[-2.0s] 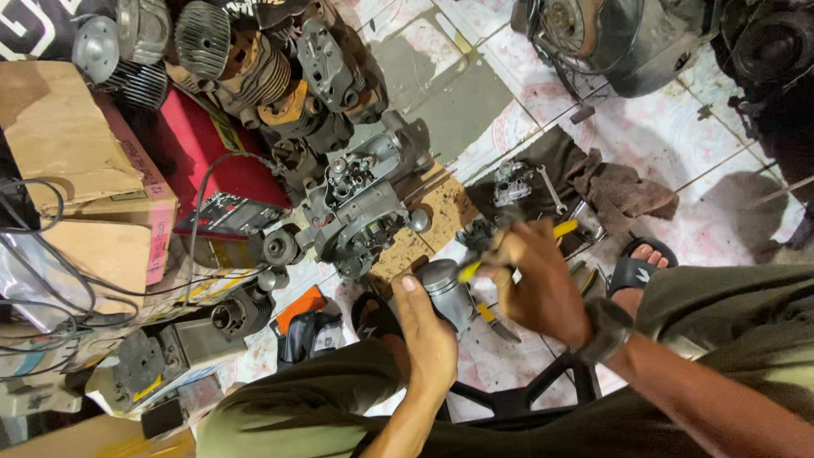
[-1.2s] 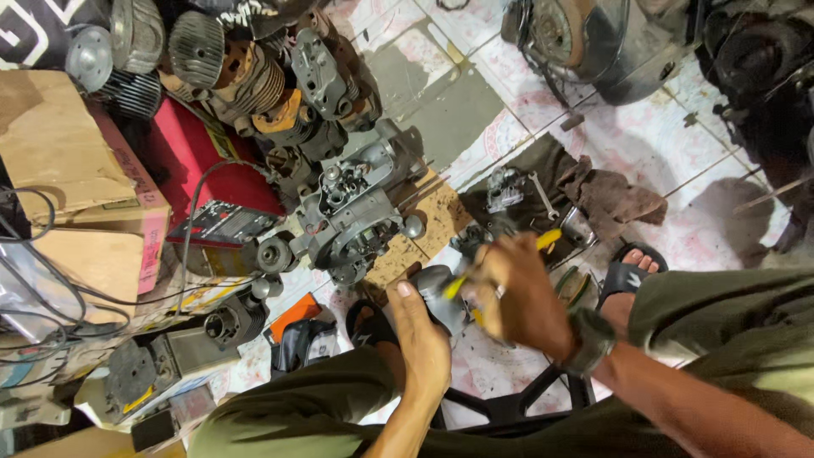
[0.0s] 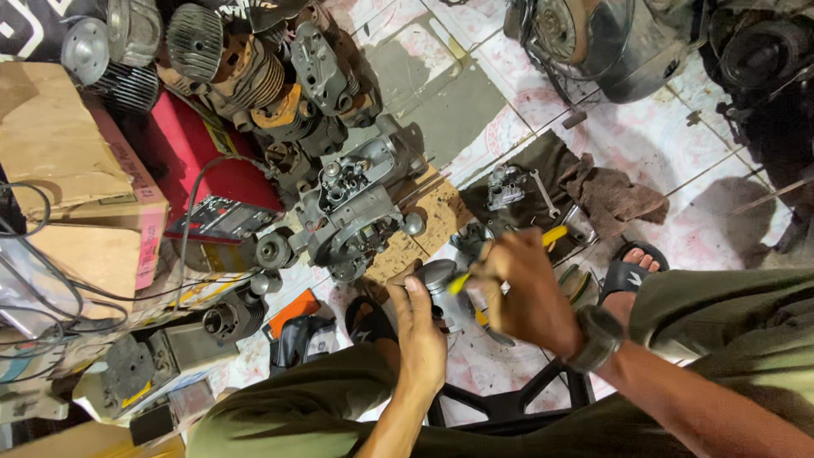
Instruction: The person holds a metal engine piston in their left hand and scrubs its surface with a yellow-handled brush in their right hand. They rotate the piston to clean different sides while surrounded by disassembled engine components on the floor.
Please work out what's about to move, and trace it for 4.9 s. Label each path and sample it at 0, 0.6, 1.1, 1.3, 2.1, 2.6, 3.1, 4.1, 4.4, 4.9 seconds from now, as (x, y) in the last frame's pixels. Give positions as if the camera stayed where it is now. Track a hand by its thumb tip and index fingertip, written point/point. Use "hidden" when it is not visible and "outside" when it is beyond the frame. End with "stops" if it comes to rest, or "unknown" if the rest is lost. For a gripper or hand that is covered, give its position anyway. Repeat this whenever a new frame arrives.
yellow-handled brush: (506, 258) (507, 255) (500, 260) (501, 259) (520, 242) (508, 266) (505, 275) (513, 267) (502, 286) (508, 277)
left hand: (410, 283)/(391, 269) (411, 277)/(400, 250) (409, 282)/(401, 252) (409, 281)/(396, 262) (408, 269)/(426, 244) (409, 273)/(433, 256) (398, 273)/(430, 262) (407, 272)/(436, 257) (412, 277)/(443, 262) (398, 279)/(441, 264)
right hand: (491, 276)/(476, 284) (476, 271)/(490, 280) (474, 280)/(474, 286) (474, 278)/(481, 279) (485, 261)/(495, 261) (463, 302)/(480, 297) (467, 303)/(477, 300) (479, 292)/(489, 282) (466, 310)/(473, 305) (466, 306)/(482, 302)

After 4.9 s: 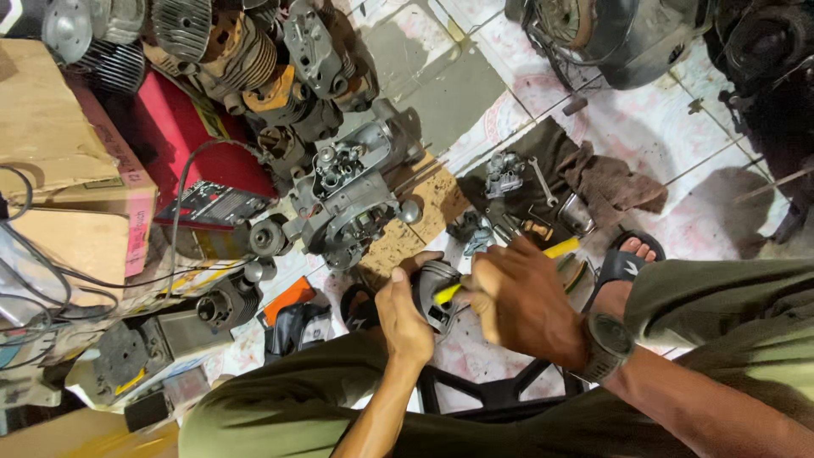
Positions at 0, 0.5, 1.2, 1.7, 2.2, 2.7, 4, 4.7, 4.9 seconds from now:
yellow-handled brush: (506, 270) (502, 270) (495, 274) (515, 241) (510, 251) (511, 253) (491, 266) (483, 276) (497, 257)
left hand: (394, 271)/(438, 256) (390, 273)/(436, 254) (394, 278)/(438, 255) (382, 272)/(434, 247) (367, 260)/(431, 246) (378, 262)/(437, 253) (388, 268)/(438, 259) stops
right hand: (463, 299)/(480, 295) (462, 297)/(477, 295) (449, 296)/(466, 292) (502, 249)/(505, 238) (470, 276)/(477, 272) (464, 292)/(478, 289) (450, 296)/(458, 307) (456, 301)/(451, 320) (457, 281)/(469, 295)

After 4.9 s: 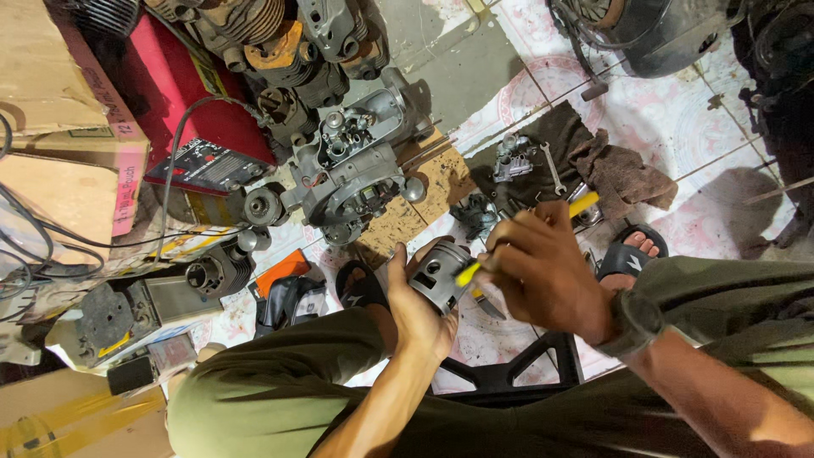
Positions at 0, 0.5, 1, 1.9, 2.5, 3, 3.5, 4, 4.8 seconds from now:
metal engine piston: (440, 275) (437, 272) (438, 274) (448, 268) (454, 265) (453, 264) (447, 263) (443, 260) (433, 263)
yellow-handled brush: (527, 238) (508, 257) (514, 250) (529, 235) (536, 230) (536, 234) (528, 247) (522, 267) (506, 288)
left hand: (400, 248)/(443, 239) (399, 249)/(442, 240) (400, 247)/(439, 241) (428, 248)/(446, 242) (438, 244)/(457, 242) (436, 237)/(453, 234) (424, 238)/(462, 236) (417, 236)/(455, 250) (411, 245)/(436, 240)
right hand: (482, 261)/(492, 276) (463, 289)/(469, 299) (474, 273)/(473, 291) (488, 256)/(490, 273) (489, 252)/(494, 265) (483, 258)/(495, 270) (498, 262)/(480, 278) (456, 292)/(483, 289) (461, 298)/(471, 292)

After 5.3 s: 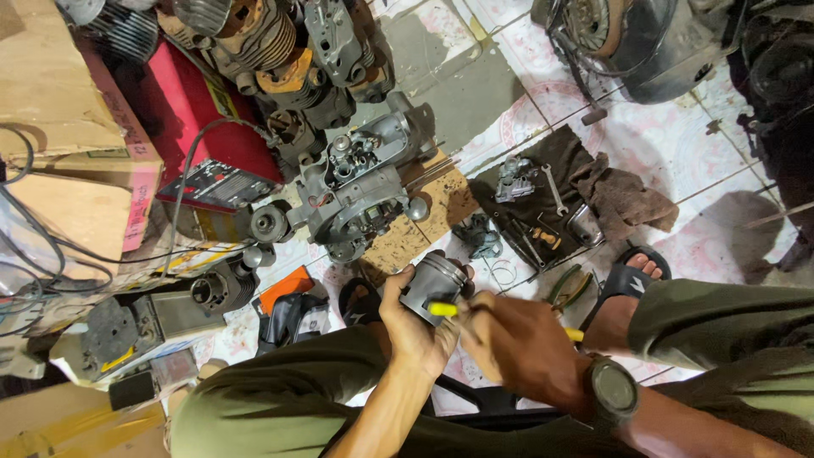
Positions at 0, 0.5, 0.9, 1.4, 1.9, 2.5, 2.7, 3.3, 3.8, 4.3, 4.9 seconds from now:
yellow-handled brush: (505, 322) (508, 315) (517, 298) (511, 309) (506, 315) (515, 301) (507, 312) (514, 299) (511, 306) (505, 311) (513, 301)
left hand: (411, 270)/(442, 265) (411, 273)/(443, 270) (412, 269)/(438, 265) (409, 274)/(433, 290) (406, 271)/(435, 267) (402, 270)/(428, 263) (403, 272)/(431, 264) (400, 271)/(422, 265) (403, 274)/(431, 265) (405, 273)/(429, 267) (408, 273)/(422, 273)
right hand: (467, 324)/(473, 325) (468, 312)/(480, 325) (484, 298)/(486, 312) (488, 305)/(482, 318) (477, 313)/(483, 329) (469, 299)/(487, 305) (485, 312)/(474, 310) (467, 300)/(488, 304) (481, 303)/(482, 312) (479, 306)/(478, 320) (471, 301)/(481, 308)

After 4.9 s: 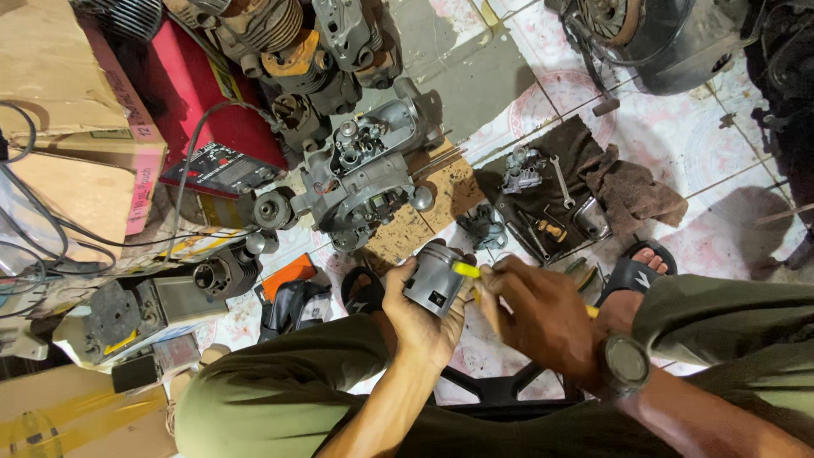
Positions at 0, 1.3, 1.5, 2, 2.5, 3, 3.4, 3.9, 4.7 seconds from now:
metal engine piston: (436, 277) (442, 279) (444, 279) (456, 281) (462, 285) stops
yellow-handled brush: (525, 290) (528, 288) (515, 306) (534, 281) (544, 247) (539, 251) (534, 257) (545, 245) (528, 264)
left hand: (417, 261)/(432, 261) (422, 263)/(429, 265) (430, 258)/(441, 264) (436, 264)/(449, 260) (450, 265)/(460, 257) (454, 265)/(461, 266) (455, 265)/(460, 263) (451, 258)/(460, 258) (447, 252)/(465, 257)
right hand: (482, 289)/(493, 296) (486, 289)/(497, 296) (471, 313)/(485, 324) (493, 293)/(496, 311) (516, 274)/(509, 288) (500, 291)/(513, 301) (494, 296)/(507, 308) (502, 278)/(510, 287) (491, 309)/(505, 320)

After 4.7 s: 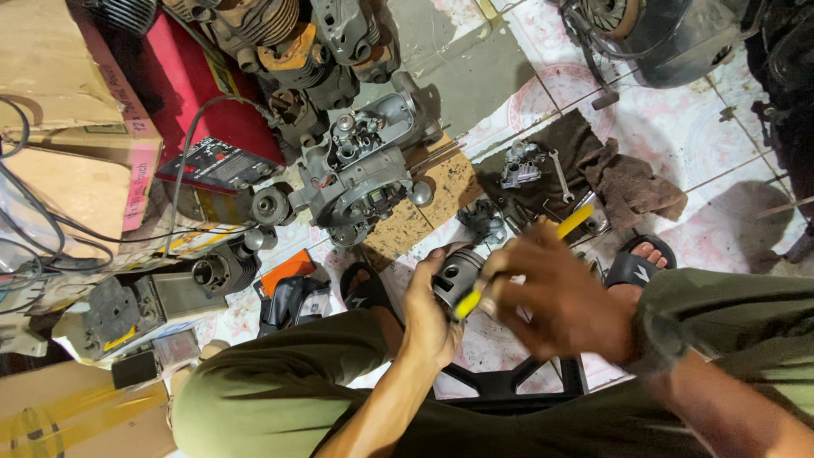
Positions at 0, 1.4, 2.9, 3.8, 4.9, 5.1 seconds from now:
yellow-handled brush: (524, 260) (520, 271) (530, 260) (543, 242) (519, 264) (522, 267)
left hand: (444, 248)/(462, 252) (438, 252)/(469, 249) (428, 244)/(467, 242) (419, 246)/(464, 236) (443, 252)/(457, 238) (443, 256)/(457, 245)
right hand: (488, 304)/(501, 316) (491, 316)/(488, 318) (496, 297)/(491, 297) (501, 274)/(515, 284) (484, 302)/(499, 319) (485, 302)/(501, 319)

